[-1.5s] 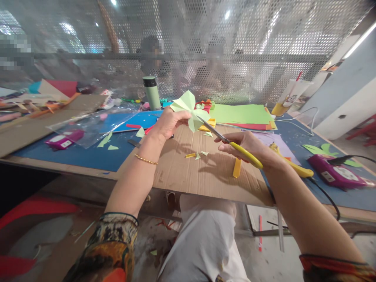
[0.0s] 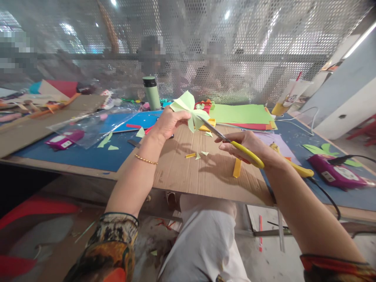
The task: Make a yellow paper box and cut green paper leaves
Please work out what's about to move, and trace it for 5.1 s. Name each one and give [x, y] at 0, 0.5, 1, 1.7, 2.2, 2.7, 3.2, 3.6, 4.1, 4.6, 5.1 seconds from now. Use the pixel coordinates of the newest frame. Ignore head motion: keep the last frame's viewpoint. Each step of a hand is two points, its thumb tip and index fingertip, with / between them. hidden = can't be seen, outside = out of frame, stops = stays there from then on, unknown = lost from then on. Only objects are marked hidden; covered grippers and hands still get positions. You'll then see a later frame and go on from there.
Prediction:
left hand: [191, 116]/[192, 104] [191, 116]/[191, 106] [192, 116]/[191, 106] [193, 117]/[191, 109] [193, 118]/[191, 110] [193, 118]/[191, 111] [194, 120]/[193, 112] stops

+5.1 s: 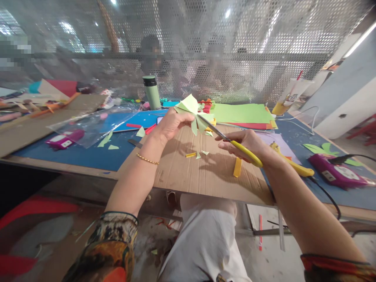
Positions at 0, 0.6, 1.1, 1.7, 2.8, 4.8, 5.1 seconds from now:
light green paper leaf cutout: [193, 111] [190, 110] [207, 121] [208, 124] [188, 104] stops
scissors with yellow and red handles: [228, 140] [245, 127] [237, 126] [237, 125] [237, 127] [225, 141] [225, 139]
left hand: [195, 118]/[195, 111] [192, 114]/[189, 109] [210, 126]/[211, 122] [214, 128]/[213, 122] [192, 108]/[190, 103] [194, 111]/[190, 103] [196, 113]/[192, 106]
right hand: [212, 147]/[214, 144] [226, 133]/[230, 133] [217, 127]/[222, 123] [219, 131]/[224, 120] [221, 126]/[228, 127] [209, 146]/[221, 146] [208, 144]/[221, 145]

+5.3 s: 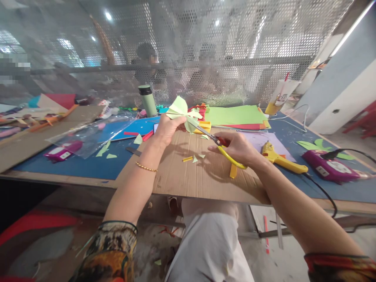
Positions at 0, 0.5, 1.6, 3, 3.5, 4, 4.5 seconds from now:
light green paper leaf cutout: [183, 113] [194, 118] [199, 123] [178, 110] [180, 110] [180, 111] [199, 124]
scissors with yellow and red handles: [218, 143] [227, 125] [226, 129] [216, 144] [216, 145] [220, 140] [225, 134]
left hand: [188, 119]/[186, 115] [199, 123]/[196, 118] [205, 130]/[201, 123] [184, 115]/[180, 110] [186, 117]/[180, 113] [186, 116]/[181, 113] [203, 131]/[203, 126]
right hand: [203, 147]/[220, 147] [208, 135]/[215, 124] [208, 137]/[210, 127] [200, 150]/[209, 149] [200, 150]/[211, 149] [204, 142]/[213, 142] [206, 139]/[214, 127]

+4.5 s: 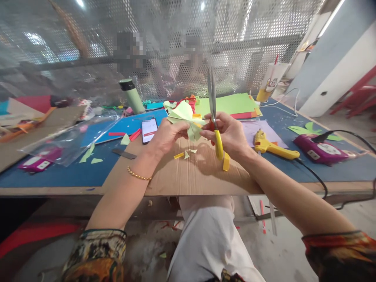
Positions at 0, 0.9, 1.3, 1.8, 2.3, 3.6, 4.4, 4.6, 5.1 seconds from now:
light green paper leaf cutout: [187, 118] [189, 120] [189, 121] [188, 122] [189, 120] [164, 104] stops
scissors with yellow and red handles: [215, 126] [212, 126] [213, 125] [212, 127] [211, 127] [207, 139] stops
left hand: [192, 126]/[191, 120] [193, 129]/[193, 119] [198, 129]/[194, 127] [200, 127]/[195, 122] [197, 128]/[190, 121] [172, 111]/[167, 107] stops
right hand: [195, 134]/[204, 120] [196, 138]/[199, 126] [196, 137]/[200, 126] [196, 137]/[200, 127] [195, 138]/[199, 128] [189, 147]/[200, 147] stops

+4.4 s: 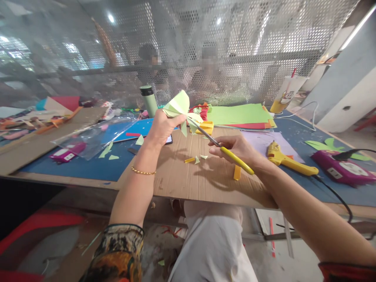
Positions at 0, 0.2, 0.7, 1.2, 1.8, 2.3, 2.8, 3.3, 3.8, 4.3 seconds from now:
light green paper leaf cutout: [182, 110] [182, 109] [182, 109] [182, 109] [184, 111] [184, 112] [186, 113] [186, 114] stops
left hand: [189, 116]/[184, 112] [189, 117]/[185, 111] [190, 117]/[184, 112] [190, 117]/[184, 112] [192, 117]/[184, 117] [193, 118]/[184, 116] [193, 117]/[184, 118] stops

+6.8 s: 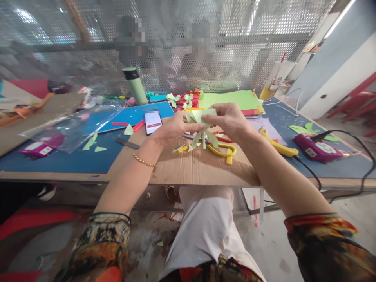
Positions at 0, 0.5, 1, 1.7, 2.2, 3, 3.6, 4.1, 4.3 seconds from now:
light green paper leaf cutout: [200, 125] [197, 128] [197, 130] [197, 106] stops
left hand: [209, 128]/[202, 128] [202, 135]/[202, 132] [198, 125]/[194, 124] [212, 111]/[207, 117] [206, 113]/[198, 122] [201, 113]/[193, 123] [200, 113]/[194, 123] [201, 114]/[197, 122] [202, 115]/[198, 121]
right hand: [201, 118]/[207, 121] [198, 122]/[203, 124] [201, 123]/[215, 127] [207, 106]/[214, 119] [202, 106]/[209, 122] stops

